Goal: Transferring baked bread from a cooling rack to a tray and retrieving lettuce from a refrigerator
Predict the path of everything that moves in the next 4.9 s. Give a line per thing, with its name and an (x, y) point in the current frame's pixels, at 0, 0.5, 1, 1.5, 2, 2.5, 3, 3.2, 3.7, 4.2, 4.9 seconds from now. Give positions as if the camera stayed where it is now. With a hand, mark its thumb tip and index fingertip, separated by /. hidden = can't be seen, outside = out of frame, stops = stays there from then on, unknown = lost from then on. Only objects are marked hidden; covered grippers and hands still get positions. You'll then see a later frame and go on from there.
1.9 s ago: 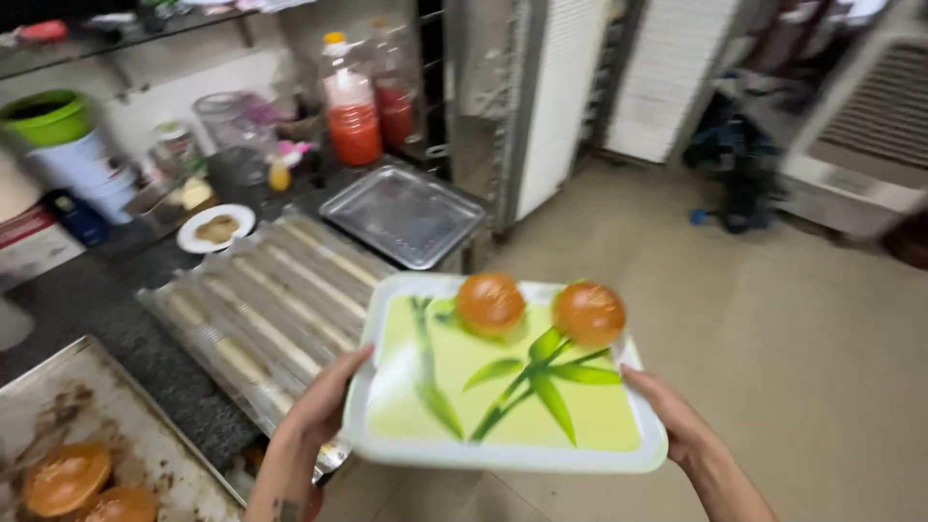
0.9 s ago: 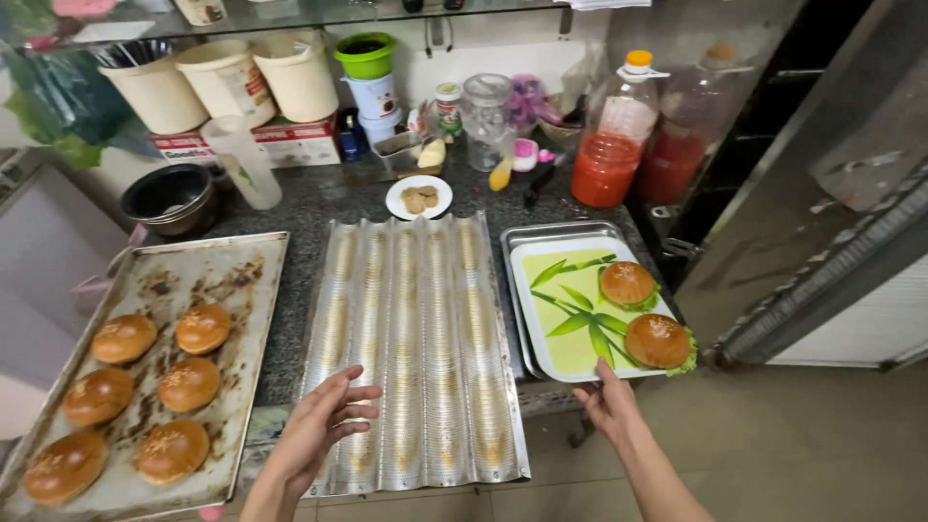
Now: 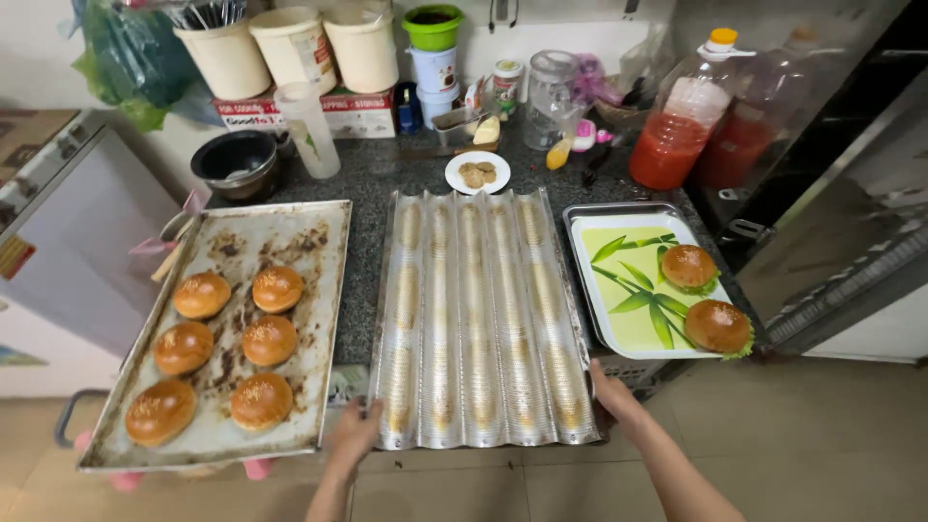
perforated metal baguette pan: (478, 316) (479, 339) (654, 404) outside outside outside outside outside outside outside outside
left hand: (381, 398)/(367, 401) (359, 382)/(358, 400) (505, 409)/(511, 402) outside outside outside outside outside outside outside outside
right hand: (592, 358)/(590, 391) (592, 390)/(596, 420) outside unknown

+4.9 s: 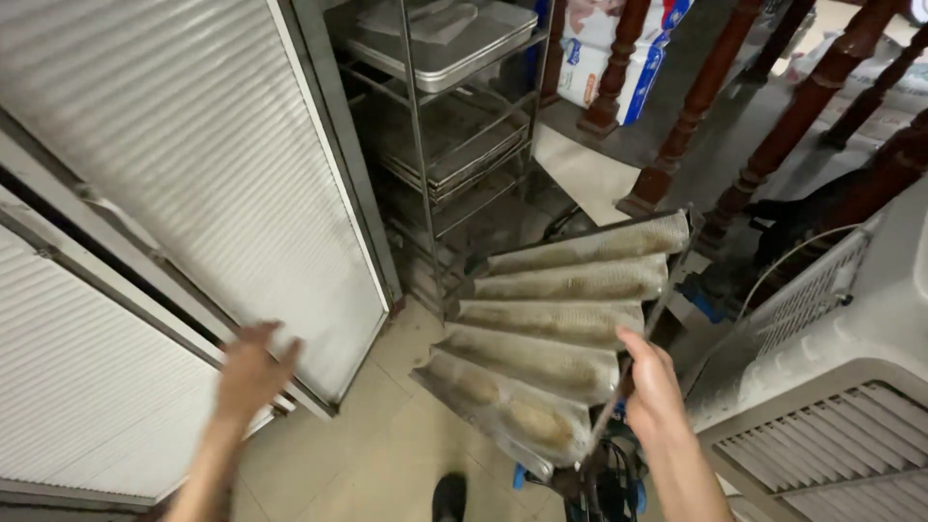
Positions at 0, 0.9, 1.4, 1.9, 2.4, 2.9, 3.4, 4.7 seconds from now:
perforated metal baguette pan: (551, 334) (541, 203) (532, 208) (523, 217) (521, 227) (520, 229) (512, 245) (495, 247)
small black and blue bicycle: (616, 471) (616, 471) (616, 471) (616, 471) (616, 471) (616, 471) (599, 327) (584, 314)
left hand: (297, 342)/(280, 323) (491, 254)/(496, 263) (484, 251)/(488, 257) (483, 245)/(470, 251) (502, 254)/(492, 262) (497, 258)/(492, 267) (492, 276)/(481, 279) (465, 278)/(462, 290)
right hand: (622, 331)/(622, 327) (574, 189)/(585, 202) (566, 192)/(570, 210) (558, 218)/(578, 230) (581, 234)/(577, 240) (560, 280)/(565, 275) (563, 318)/(569, 319) (504, 261)/(508, 273)

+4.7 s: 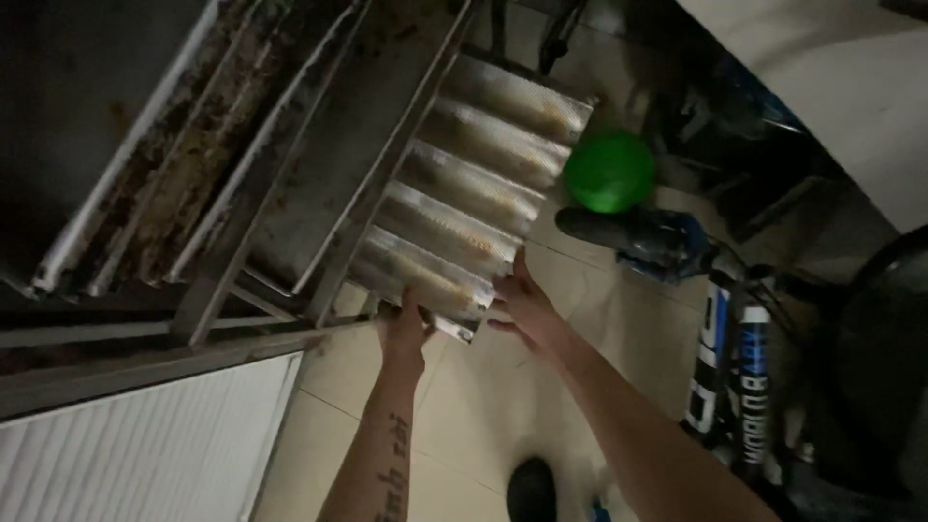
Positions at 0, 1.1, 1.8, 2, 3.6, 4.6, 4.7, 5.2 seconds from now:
perforated metal baguette pan: (461, 196) (427, 162) (415, 163) (410, 160) hidden hidden hidden hidden
left hand: (414, 287)/(416, 305) (415, 310)/(376, 270) (428, 311)/(387, 260) (432, 310)/(389, 257) unknown
right hand: (500, 267)/(511, 262) (413, 195)/(425, 203) (390, 185)/(408, 197) (395, 187)/(414, 202) unknown

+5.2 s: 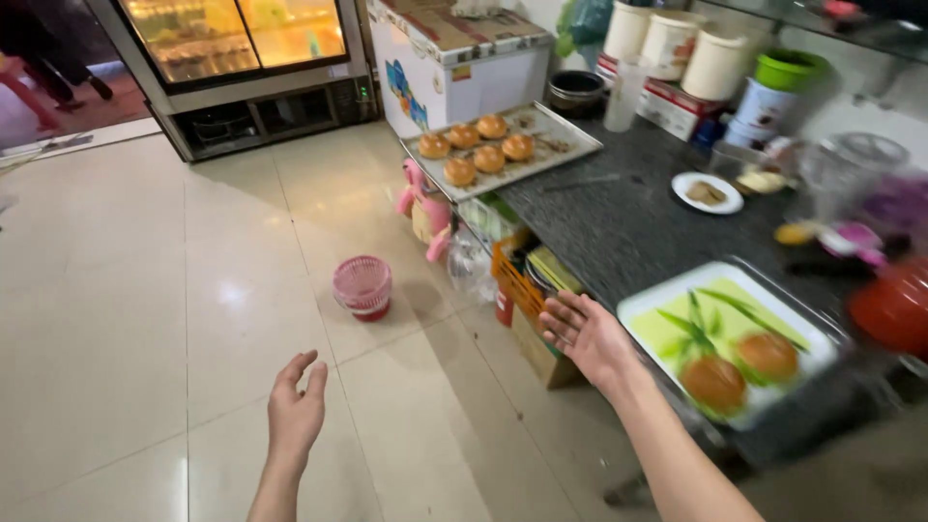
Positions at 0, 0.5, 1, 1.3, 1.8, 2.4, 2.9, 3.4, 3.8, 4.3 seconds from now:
sliding glass refrigerator door: (293, 32) (293, 32) (293, 32) (293, 32) (293, 32) (293, 32) (293, 32) outside outside outside
left hand: (320, 364)/(318, 353) (230, 203)/(235, 202) (161, 120)/(162, 122) (92, 100)/(91, 109) (167, 34)/(168, 38) (231, 3)/(233, 8) outside outside outside outside
right hand: (581, 296)/(559, 296) (417, 164)/(408, 166) (305, 101)/(299, 104) (237, 70)/(227, 80) (271, 50)/(267, 55) outside outside outside outside outside

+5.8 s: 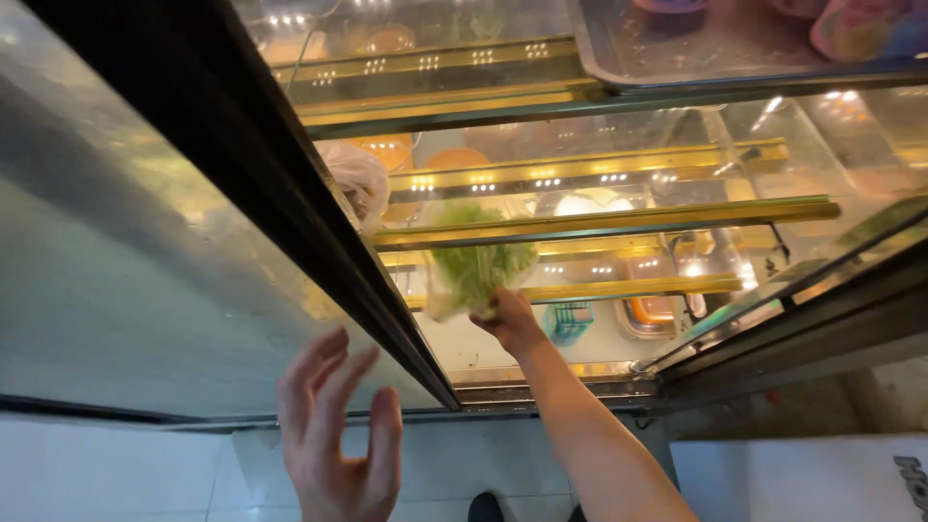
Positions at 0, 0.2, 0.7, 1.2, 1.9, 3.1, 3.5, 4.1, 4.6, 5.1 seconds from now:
sliding glass refrigerator door: (160, 246) (160, 246) (131, 193) (275, 142) (600, 160) hidden hidden hidden hidden hidden
clear plastic bag of lettuce: (476, 258) (519, 284) (591, 324) (855, 433) outside hidden hidden hidden hidden hidden
left hand: (384, 386)/(377, 352) (386, 373)/(366, 326) (334, 364)/(354, 330) (552, 366)/(551, 308) (860, 326)/outside unknown
right hand: (487, 298)/(490, 290) (542, 325)/(545, 317) (643, 366)/(615, 348) (871, 513)/(849, 461) outside unknown

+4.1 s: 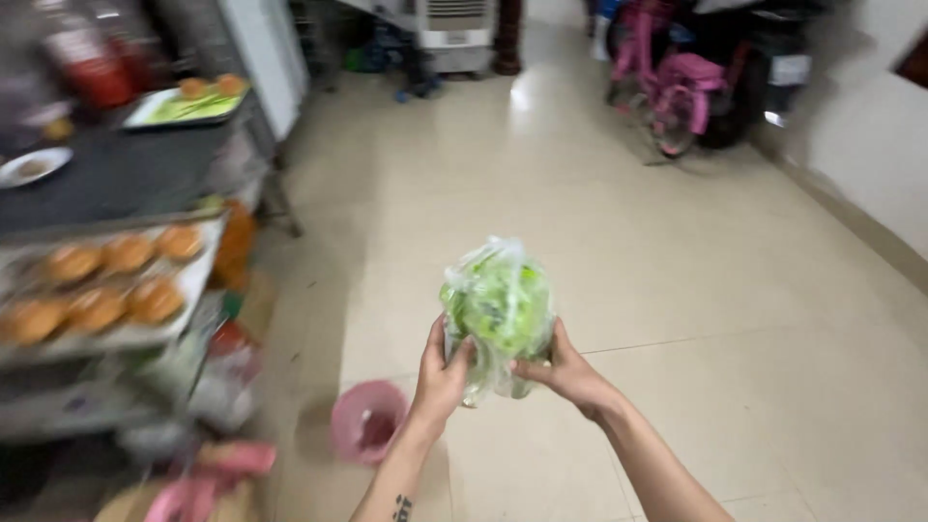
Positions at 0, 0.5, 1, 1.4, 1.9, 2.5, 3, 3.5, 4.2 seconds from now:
clear plastic bag of lettuce: (497, 315) (490, 155) (305, 129) (219, 109) (127, 109) (56, 116) (28, 174) (22, 147) (21, 176)
left hand: (467, 344)/(455, 313) (455, 169)/(437, 149) (291, 146)/(268, 139) (216, 121)/(200, 125) (140, 122)/(127, 131) (47, 125)/(23, 121) (34, 161)/(22, 162) (15, 131)/outside (21, 184)/outside
right hand: (508, 366)/(529, 316) (492, 185)/(485, 174) (326, 138)/(314, 135) (233, 104)/(224, 102) (135, 95)/(120, 102) (71, 101)/(68, 125) (44, 166)/(54, 185) (55, 159)/(43, 163) (72, 176)/(51, 167)

